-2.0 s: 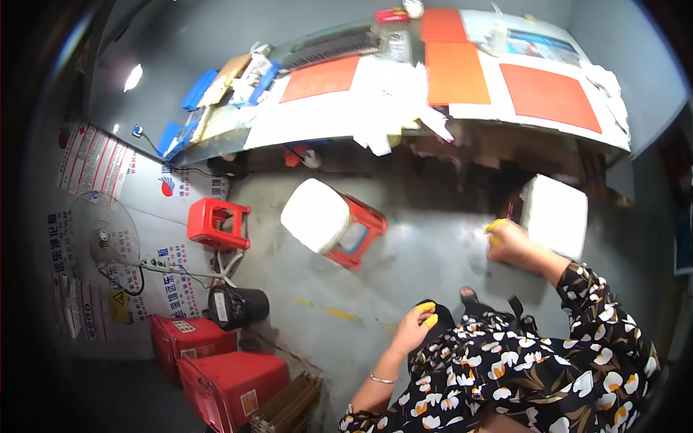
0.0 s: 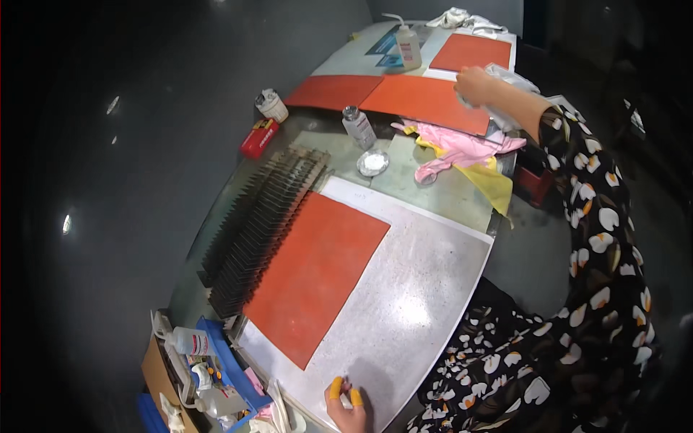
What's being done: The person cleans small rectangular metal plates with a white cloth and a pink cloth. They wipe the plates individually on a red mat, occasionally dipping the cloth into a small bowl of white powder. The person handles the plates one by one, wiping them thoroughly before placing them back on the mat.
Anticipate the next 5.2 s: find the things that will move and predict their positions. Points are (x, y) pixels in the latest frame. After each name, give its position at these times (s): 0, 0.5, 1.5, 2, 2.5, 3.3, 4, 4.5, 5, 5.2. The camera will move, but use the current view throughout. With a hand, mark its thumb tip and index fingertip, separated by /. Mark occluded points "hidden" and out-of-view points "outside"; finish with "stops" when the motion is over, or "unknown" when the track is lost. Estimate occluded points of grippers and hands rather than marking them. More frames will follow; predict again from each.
white wiping cloth: (277, 416) (277, 416) (378, 337) (399, 287) (417, 310) (407, 257) (449, 210) (451, 219) (440, 177) (392, 106)
dark rectangular metal plate: hidden hidden hidden hidden hidden hidden hidden hidden (329, 267) (352, 306)
left hand: (351, 394)/(338, 384) (355, 399)/(340, 396) (341, 366)/(341, 364) (388, 306)/(388, 302) (393, 306)/(393, 304) (405, 261)/(411, 254) (266, 161)/(261, 163) (267, 151)/(260, 156) (307, 266)/(313, 262) (332, 306)/(338, 296)
right hand: (469, 105)/(466, 100) (448, 105)/(442, 100) (367, 358)/(362, 355) (418, 262)/(409, 270) (412, 312)/(407, 313) (420, 267)/(404, 256) (444, 204)/(427, 194) (450, 209)/(433, 201) (437, 171)/(430, 167) (390, 114)/(380, 109)

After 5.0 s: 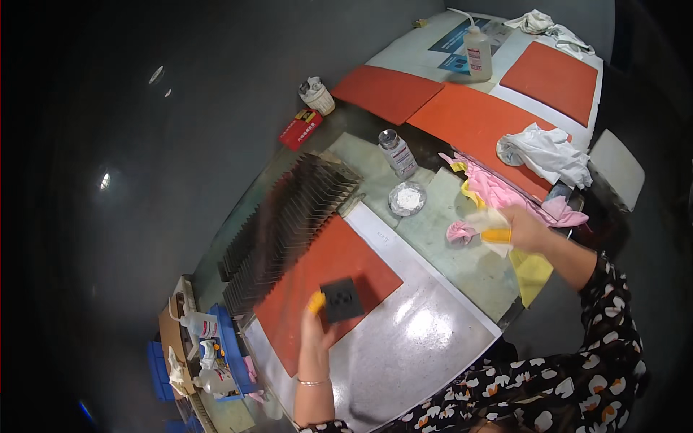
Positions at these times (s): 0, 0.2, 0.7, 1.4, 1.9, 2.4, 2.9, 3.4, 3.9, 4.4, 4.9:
white wiping cloth: (491, 227) (455, 130) (431, 124) (412, 332) (386, 371) (394, 374) (376, 373) (394, 377) (387, 368) (373, 377) (398, 340)
dark rectangular metal plate: (341, 300) (355, 338) (395, 365) (360, 385) (361, 396) (369, 399) (381, 398) (379, 392) (352, 392) (346, 390) (341, 386)
left hand: (319, 295)/(328, 290) (335, 334)/(345, 324) (367, 359)/(391, 344) (353, 380)/(367, 356) (377, 401)/(383, 388) (380, 403)/(391, 390) (392, 396)/(403, 386) (396, 395)/(402, 388) (364, 386)/(360, 377) (359, 376)/(352, 367) (353, 382)/(344, 371)
right hand: (484, 237)/(478, 226) (449, 146)/(439, 135) (412, 146)/(408, 140) (426, 350)/(429, 341) (409, 376)/(405, 375) (420, 379)/(414, 376) (408, 376)/(404, 372) (418, 380)/(411, 378) (383, 369)/(379, 359) (369, 393)/(366, 391) (402, 348)/(399, 339)

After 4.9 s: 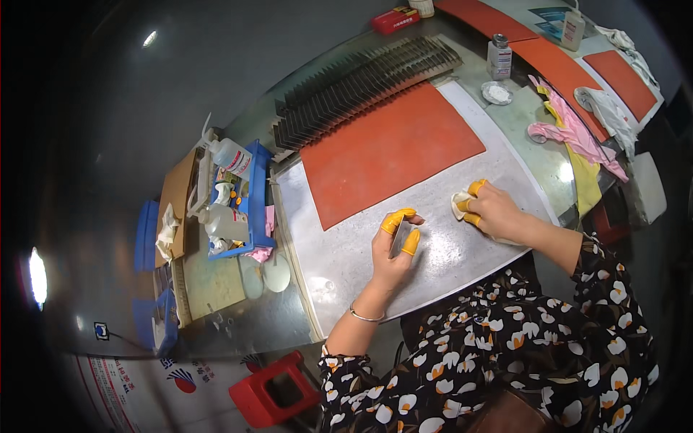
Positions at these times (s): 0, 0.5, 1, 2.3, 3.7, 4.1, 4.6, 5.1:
white wiping cloth: (465, 207) (486, 231) (550, 68) (459, 207) (466, 203) (448, 202) (467, 228) (458, 243)
dark rectangular metal plate: (400, 237) (395, 236) (390, 236) (404, 239) hidden (418, 241) (418, 247) (426, 255)
left hand: (415, 234)/(412, 216) (408, 234)/(404, 216) (403, 233)/(397, 217) (419, 225)/(417, 210) (426, 226)/(423, 212) (430, 238)/(438, 229) (437, 253)/(443, 250) (447, 264)/(453, 249)
right hand: (467, 216)/(466, 206) (460, 209)/(458, 202) (533, 42)/(530, 38) (410, 229)/(405, 219) (417, 237)/(410, 231) (437, 198)/(429, 192) (434, 231)/(425, 232) (434, 241)/(428, 239)

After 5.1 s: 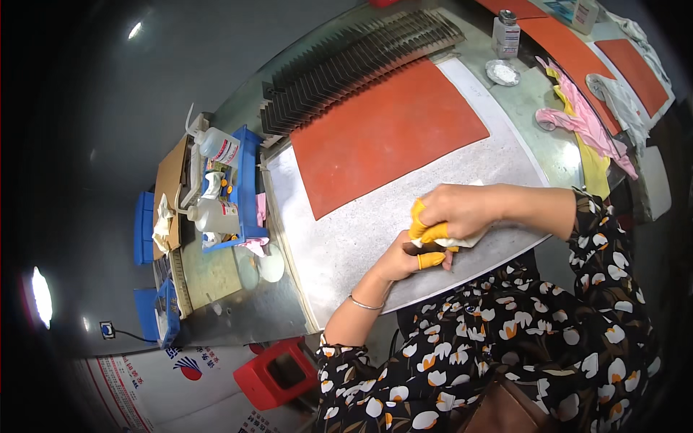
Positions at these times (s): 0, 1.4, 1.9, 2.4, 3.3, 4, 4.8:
white wiping cloth: (457, 240) (455, 228) (425, 250) (433, 219) (425, 238) (433, 204) (451, 223)
dark rectangular metal plate: (422, 250) (415, 244) (402, 243) (400, 229) (394, 227) (392, 230) (404, 236)
left hand: (445, 260)/(451, 245) (432, 237)/(434, 225) (418, 228)/(415, 210) (412, 221)/(410, 204) (406, 223)/(402, 209) (409, 223)/(408, 207) (416, 227)/(417, 213)
right hand: (430, 237)/(425, 235) (449, 220)/(444, 209) (413, 241)/(409, 231) (426, 206)/(422, 194) (402, 208)/(397, 199) (412, 181)/(410, 170) (426, 214)/(418, 209)

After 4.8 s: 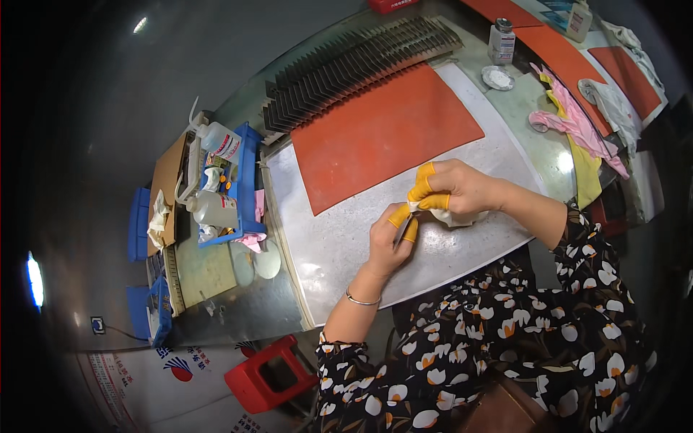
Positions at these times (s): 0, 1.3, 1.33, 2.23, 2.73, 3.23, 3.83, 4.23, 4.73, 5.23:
white wiping cloth: (448, 215) (514, 195) (517, 195) (519, 185) (467, 242) (461, 242) (473, 214) (476, 209) (482, 218) (489, 229)
dark rectangular metal plate: (402, 231) (334, 173) stops
dark rectangular metal plate: hidden hidden hidden (413, 51) (418, 207) (394, 231) (411, 239) (418, 232) (419, 237) (433, 244)
left hand: (414, 221)/(415, 207) (328, 78)/(326, 78) (340, 59)/(339, 59) (406, 39)/(404, 43) (414, 211)/(411, 210) (400, 231)/(409, 206) (424, 247)/(432, 220) (431, 239)/(440, 220) (436, 242)/(442, 235) (447, 250)/(451, 235)
right hand: (424, 207)/(416, 201) (482, 165)/(478, 162) (482, 166)/(479, 162) (489, 153)/(483, 152) (441, 205)/(436, 198) (435, 208)/(433, 200) (442, 213)/(430, 206) (449, 209)/(439, 203) (444, 222)/(435, 223) (449, 229)/(441, 229)

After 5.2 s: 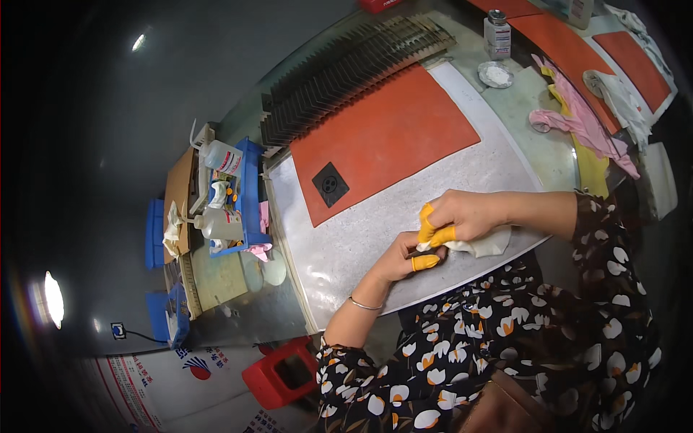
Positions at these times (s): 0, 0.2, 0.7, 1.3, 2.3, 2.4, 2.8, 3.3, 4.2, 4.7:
white wiping cloth: (479, 244) (480, 241) (489, 211) (513, 204) (505, 211) (514, 202) (484, 206) (464, 243) (489, 232) (472, 244)
dark rectangular metal plate: (427, 254) (432, 252) (390, 224) (353, 164) stops
dark rectangular metal plate: hidden hidden hidden hidden (398, 9) (406, 16) (435, 203) (428, 218) (437, 237) hidden
left hand: (438, 263)/(443, 247) (442, 258)/(445, 247) (388, 214)/(404, 198) (333, 133)/(319, 125) outside/(383, 3) (392, 6)/(389, 14) (410, 181)/(409, 181) (411, 215)/(412, 212) (440, 252)/(459, 241) (460, 257)/(464, 251)
right hand: (436, 245)/(429, 244) (437, 242)/(429, 241) (460, 194)/(454, 189) (471, 182)/(468, 180) (468, 182)/(461, 183) (472, 176)/(465, 175) (464, 168)/(453, 164) (448, 212)/(440, 207) (451, 228)/(444, 223) (436, 243)/(430, 240)

